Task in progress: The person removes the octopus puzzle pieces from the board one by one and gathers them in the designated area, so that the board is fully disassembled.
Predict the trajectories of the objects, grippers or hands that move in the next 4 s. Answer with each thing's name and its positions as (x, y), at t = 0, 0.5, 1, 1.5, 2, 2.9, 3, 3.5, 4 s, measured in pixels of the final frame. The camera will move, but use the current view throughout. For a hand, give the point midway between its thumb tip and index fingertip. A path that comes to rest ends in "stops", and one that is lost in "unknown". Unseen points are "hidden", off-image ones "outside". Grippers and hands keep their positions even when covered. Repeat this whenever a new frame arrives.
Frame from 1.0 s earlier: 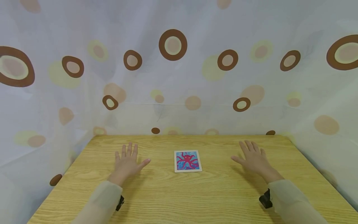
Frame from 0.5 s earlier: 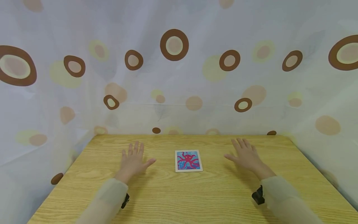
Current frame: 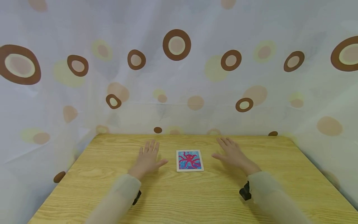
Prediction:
square wooden puzzle board: (190, 161) (190, 161) (190, 161) (191, 163) (194, 174) (197, 184) stops
light blue corner puzzle piece with red tentacle tip: (182, 154) (182, 154) (182, 154) (183, 156) (185, 166) (188, 175) stops
blue edge puzzle piece with octopus head top: (189, 154) (189, 154) (189, 154) (190, 156) (193, 166) (196, 175) stops
light blue corner puzzle piece with red curve: (196, 154) (196, 154) (196, 154) (197, 156) (200, 166) (204, 175) (204, 176) hidden hidden
blue edge puzzle piece with red tentacles: (182, 160) (182, 160) (182, 160) (183, 162) (186, 173) (188, 183) stops
red octopus body puzzle piece: (190, 159) (190, 159) (190, 160) (190, 162) (194, 172) (197, 182) stops
left hand: (168, 149) (180, 156) (184, 160) (185, 163) (188, 172) unknown
right hand: (218, 145) (205, 150) (202, 157) (203, 161) (207, 171) unknown

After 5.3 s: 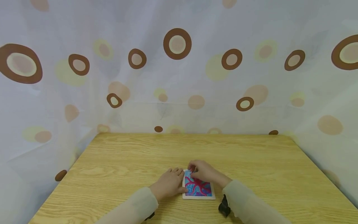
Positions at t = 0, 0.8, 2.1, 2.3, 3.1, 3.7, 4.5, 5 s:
light blue corner puzzle piece with red tentacle tip: (189, 175) (189, 174) (219, 163) stops
right hand: (193, 171) (194, 168) (223, 157) (224, 158) (225, 158) (211, 159) (196, 174) (196, 175)

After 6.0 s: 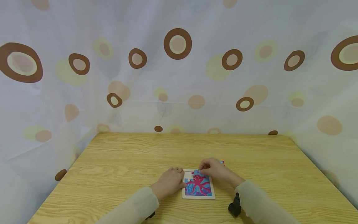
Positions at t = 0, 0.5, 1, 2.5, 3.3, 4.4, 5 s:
blue edge puzzle piece with octopus head top: (197, 172) (216, 163) (237, 162) (241, 164) stops
right hand: (202, 168) (219, 158) (240, 157) (240, 155) (210, 168) (205, 175) (207, 169)

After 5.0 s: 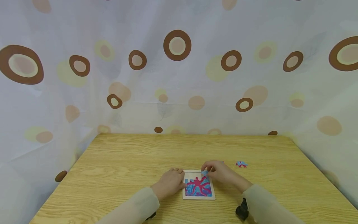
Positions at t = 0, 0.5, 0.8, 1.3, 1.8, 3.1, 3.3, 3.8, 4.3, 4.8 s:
light blue corner puzzle piece with red curve: (205, 174) (205, 174) (217, 165) (250, 159) (263, 163) (266, 166) stops
right hand: (207, 170) (209, 168) (221, 159) (252, 152) (265, 156) (264, 154) (256, 150) (225, 156) (204, 170) (195, 179)

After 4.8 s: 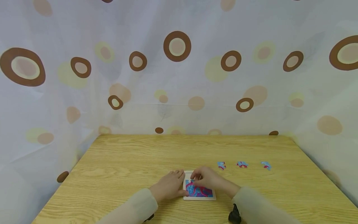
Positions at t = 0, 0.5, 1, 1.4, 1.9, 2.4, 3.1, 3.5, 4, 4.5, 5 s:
blue edge puzzle piece with red tentacles: (190, 184) (190, 184) (190, 183) (190, 183) (201, 176) (223, 178) (227, 181) stops
right hand: (196, 179) (195, 180) (196, 177) (196, 177) (208, 171) (227, 171) (230, 174) (230, 175) (227, 173) (213, 172) (202, 178)

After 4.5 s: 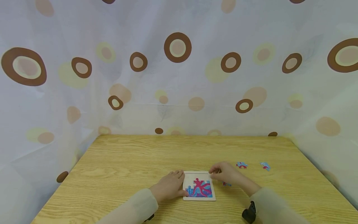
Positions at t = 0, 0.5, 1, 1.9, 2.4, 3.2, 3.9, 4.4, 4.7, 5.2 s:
red octopus body puzzle piece: (198, 184) (198, 184) (198, 183) (199, 182) (201, 180) (238, 174) (249, 180) stops
right hand: (212, 172) (202, 178) (202, 180) (203, 177) (207, 174) (242, 169) (251, 175) (251, 175) (248, 172) (232, 168)

